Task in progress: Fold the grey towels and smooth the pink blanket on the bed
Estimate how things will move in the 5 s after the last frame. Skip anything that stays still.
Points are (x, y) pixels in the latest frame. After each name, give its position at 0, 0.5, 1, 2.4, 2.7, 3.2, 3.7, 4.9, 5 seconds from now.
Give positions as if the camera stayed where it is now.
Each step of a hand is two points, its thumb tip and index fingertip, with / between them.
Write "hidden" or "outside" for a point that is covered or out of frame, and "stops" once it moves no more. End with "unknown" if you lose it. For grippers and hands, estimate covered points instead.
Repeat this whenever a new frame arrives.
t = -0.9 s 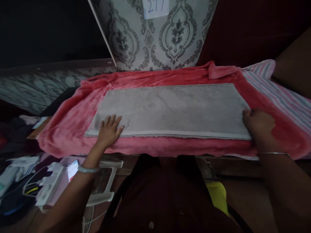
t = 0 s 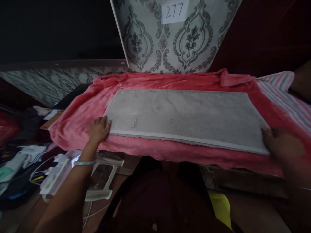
grey towel: (180, 116) (180, 116) (179, 117) (178, 115) (178, 116) (174, 115) stops
left hand: (109, 122)/(105, 117) (100, 118)/(99, 120) (104, 120)/(101, 115) (146, 134)/(150, 134) (144, 137)/(146, 138) (148, 124)/(147, 113) (164, 106)/(168, 99) (179, 108)/(182, 101) (179, 108)/(182, 100)

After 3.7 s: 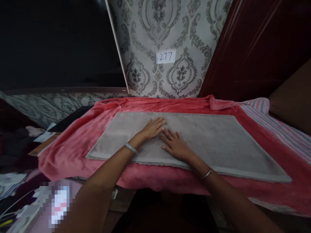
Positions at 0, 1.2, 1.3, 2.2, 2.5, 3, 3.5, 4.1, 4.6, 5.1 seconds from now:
grey towel: (175, 139) (175, 139) (175, 139) (175, 139) (175, 139) (175, 139) (175, 139) (172, 143) (181, 142) (192, 141)
left hand: (163, 129)/(166, 122) (177, 130)/(179, 123) (177, 130)/(179, 122) (199, 131)/(201, 123) (197, 133)/(198, 125) (136, 126)/(135, 121) (107, 140)/(105, 135) (102, 142)/(101, 144) unknown
right hand: (162, 146)/(159, 136) (181, 161)/(175, 147) (182, 170)/(175, 153) (201, 166)/(197, 150) (208, 168)/(201, 155) (209, 175)/(203, 158) (198, 159)/(189, 147) (183, 168)/(177, 155) (179, 166)/(174, 153) (194, 140)/(186, 134)

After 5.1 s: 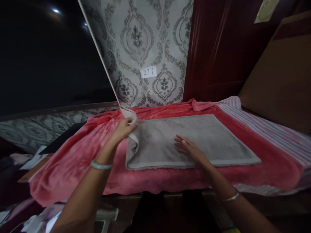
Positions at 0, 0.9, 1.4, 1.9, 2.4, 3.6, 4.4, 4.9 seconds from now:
grey towel: (177, 141) (185, 141) (187, 140) (187, 141) (187, 140) (183, 141) stops
left hand: (143, 125)/(142, 127) (170, 161)/(176, 155) (179, 162)/(184, 157) (183, 160)/(187, 157) (187, 168)/(191, 157) (162, 152)/(159, 142) (164, 157)/(162, 145) (163, 157)/(161, 146)
right hand: (181, 140)/(175, 136) (169, 130)/(167, 124) (177, 132)/(173, 127) (177, 132)/(175, 126) (177, 132)/(176, 124) (161, 143)/(157, 135) (157, 134)/(154, 128) (164, 124)/(163, 118)

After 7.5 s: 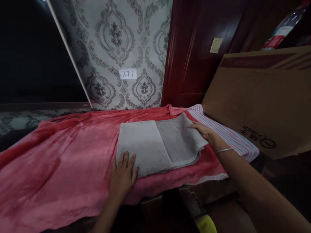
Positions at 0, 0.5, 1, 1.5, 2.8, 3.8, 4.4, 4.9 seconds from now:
grey towel: (160, 144) (145, 147) (144, 148) (144, 149) (145, 147) (144, 150) (144, 150) (146, 151)
left hand: (135, 167)/(135, 156) (135, 167)/(135, 156) (136, 168)/(134, 157) (126, 165)/(130, 155) (132, 157)/(134, 150) (144, 168)/(143, 154) (144, 171)/(143, 155) (144, 171)/(143, 155)
right hand: (188, 127)/(183, 122) (137, 147)/(132, 138) (135, 147)/(128, 141) (141, 146)/(137, 142) (160, 151)/(157, 144) (136, 143)/(131, 136) (133, 129)/(133, 124) (134, 129)/(134, 126)

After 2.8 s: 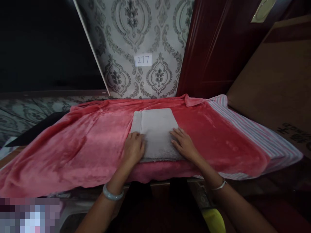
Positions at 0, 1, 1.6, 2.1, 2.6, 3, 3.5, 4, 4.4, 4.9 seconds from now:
grey towel: (155, 134) (155, 137) (155, 137) (157, 138) (154, 135) (151, 128) (147, 91) (169, 132) (157, 132) (155, 139)
left hand: (143, 142)/(145, 136) (153, 154)/(153, 141) (154, 156)/(153, 142) (154, 156)/(153, 142) (154, 156)/(154, 142) (150, 153)/(152, 143) (140, 150)/(126, 139) (138, 133)/(136, 127) (131, 125)/(130, 122) (133, 132)/(132, 135)
right hand: (171, 140)/(168, 133) (147, 130)/(143, 123) (145, 117)/(145, 112) (146, 117)/(147, 115) (150, 115)/(151, 114) (154, 103)/(154, 99) (154, 57)/(160, 49) unknown

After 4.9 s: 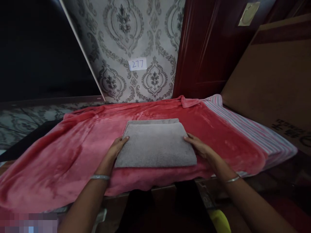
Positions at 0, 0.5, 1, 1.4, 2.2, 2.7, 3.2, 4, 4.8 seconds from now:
left hand: (131, 137)/(130, 140) (129, 138)/(128, 140) (147, 136)/(145, 127) (147, 137)/(145, 128) (135, 137)/(135, 129) stops

